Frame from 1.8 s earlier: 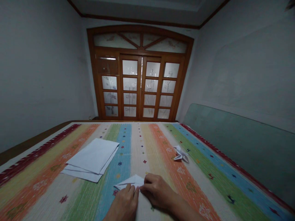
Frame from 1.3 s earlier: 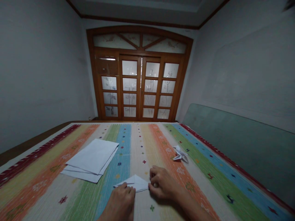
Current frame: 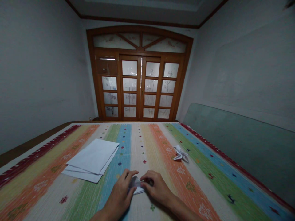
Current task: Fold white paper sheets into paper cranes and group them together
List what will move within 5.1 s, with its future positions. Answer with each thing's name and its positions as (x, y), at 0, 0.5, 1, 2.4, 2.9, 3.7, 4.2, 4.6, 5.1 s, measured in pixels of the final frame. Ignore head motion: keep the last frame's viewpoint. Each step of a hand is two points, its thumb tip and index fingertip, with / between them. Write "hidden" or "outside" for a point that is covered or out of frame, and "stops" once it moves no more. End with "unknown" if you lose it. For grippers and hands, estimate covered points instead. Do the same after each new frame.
partly folded white origami paper: (136, 185) (137, 186) (139, 188) (140, 190) (140, 188) (140, 189) (137, 188) (137, 187) (137, 190)
left hand: (133, 187)/(140, 174) (133, 188)/(138, 177) (135, 188)/(140, 184) (136, 190)/(138, 191) (135, 191)/(140, 185) (136, 192)/(139, 192) (133, 198)/(138, 184) (137, 193)/(139, 186) (136, 189)/(137, 189)
right hand: (142, 185)/(140, 181) (141, 184)/(140, 186) (144, 193)/(139, 189) (142, 194)/(141, 185) (146, 191)/(142, 184) (145, 193)/(142, 188) (146, 191)/(142, 187) (144, 186)/(142, 179) (146, 182)/(141, 176)

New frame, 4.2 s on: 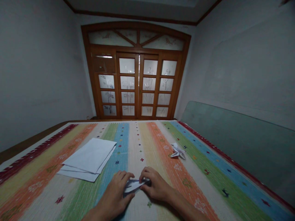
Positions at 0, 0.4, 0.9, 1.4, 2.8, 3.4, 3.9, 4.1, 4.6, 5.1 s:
partly folded white origami paper: (135, 185) (134, 185) (134, 187) (135, 182) (136, 187) (137, 189) (137, 192) (138, 192) (139, 191) (138, 186)
left hand: (130, 195)/(136, 182) (134, 191)/(137, 184) (133, 187)/(135, 186) (127, 187)/(134, 182) (125, 185)/(133, 187) (125, 185)/(132, 185) (124, 189)/(130, 186) (125, 195)/(133, 186) (128, 197)/(133, 196) (125, 187)/(131, 193)
right hand: (143, 188)/(140, 184) (142, 183)/(139, 176) (144, 180)/(138, 174) (145, 178)/(140, 179) (143, 189)/(137, 191) (144, 186)/(138, 185) (143, 189)/(138, 187) (143, 188)/(140, 188) (145, 184)/(140, 185) (143, 190)/(141, 179)

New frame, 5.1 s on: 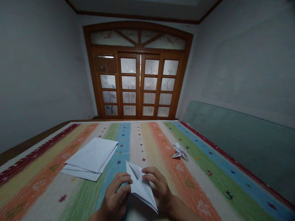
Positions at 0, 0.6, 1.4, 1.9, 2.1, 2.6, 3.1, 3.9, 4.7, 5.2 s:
partly folded white origami paper: (140, 186) (140, 186) (137, 179) (134, 184) (134, 184) (134, 185) (136, 185) (136, 184) (137, 188) (137, 188)
left hand: (127, 187)/(133, 193) (126, 187)/(134, 191) (132, 182)/(133, 181) (136, 178)/(134, 176) (137, 178)/(133, 176) (137, 177)/(132, 172) (135, 175)/(134, 176) (129, 172)/(132, 170) (138, 182)/(130, 164) (138, 181)/(131, 166)
right hand: (145, 191)/(143, 180) (141, 194)/(140, 178) (145, 178)/(143, 171) (140, 177)/(140, 174) (138, 182)/(139, 173) (138, 179)/(140, 168) (138, 180)/(140, 166) (139, 178)/(142, 173) (139, 177)/(143, 178) (138, 182)/(140, 173)

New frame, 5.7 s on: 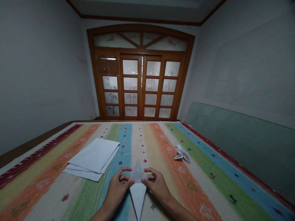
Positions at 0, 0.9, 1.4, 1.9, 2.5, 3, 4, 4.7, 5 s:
partly folded white origami paper: (138, 186) (136, 185) (137, 191) (136, 193) (137, 193) (137, 193) (136, 194) (139, 193) (139, 192)
left hand: (136, 180)/(132, 172) (136, 180)/(133, 170) (131, 188)/(136, 178) (129, 187)/(135, 178) (130, 188)/(134, 186) (134, 185)/(136, 186) (130, 185)/(135, 188) (129, 193)/(137, 196) (134, 200)/(140, 200)
right hand: (140, 180)/(142, 173) (139, 185)/(143, 168) (144, 185)/(139, 182) (143, 188)/(138, 183) (145, 189)/(139, 182) (144, 189)/(138, 184) (143, 190)/(138, 191) (151, 192)/(144, 196) (148, 195)/(142, 194)

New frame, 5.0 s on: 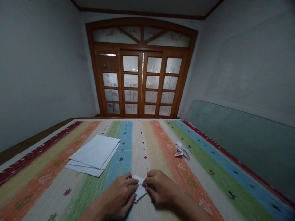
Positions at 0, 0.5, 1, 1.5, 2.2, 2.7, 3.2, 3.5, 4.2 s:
left hand: (134, 195)/(141, 195) (137, 192)/(140, 198) (133, 192)/(136, 193) (135, 188)/(139, 188) (125, 196)/(132, 189) (122, 191)/(125, 193) (127, 185)/(132, 189) (128, 184)/(133, 187) (129, 182)/(135, 185)
right hand: (148, 190)/(142, 189) (143, 200)/(141, 190) (145, 192)/(141, 191) (147, 194)/(143, 193) (145, 196)/(140, 185) (144, 194)/(138, 183) (147, 179)/(143, 178) (148, 180)/(144, 178) (145, 188)/(140, 185)

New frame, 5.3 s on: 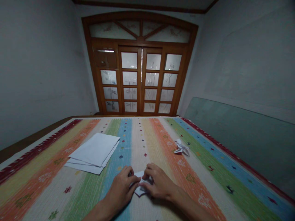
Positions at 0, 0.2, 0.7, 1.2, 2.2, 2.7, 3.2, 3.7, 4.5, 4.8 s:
left hand: (137, 183)/(141, 183) (137, 182)/(141, 182) (130, 180)/(133, 181) (122, 179)/(124, 178) (124, 177)/(121, 178) (119, 177)/(122, 177) (146, 200)/(145, 170) (144, 192)/(143, 168) (136, 179)/(142, 166) (136, 178)/(136, 162)
right hand: (144, 184)/(144, 181) (141, 188)/(143, 181) (143, 187)/(143, 184) (140, 189)/(143, 185) (141, 188)/(142, 183) (139, 188)/(143, 181) (142, 188)/(144, 180) (146, 188)/(144, 178) (144, 191)/(143, 181) (144, 192)/(143, 180)

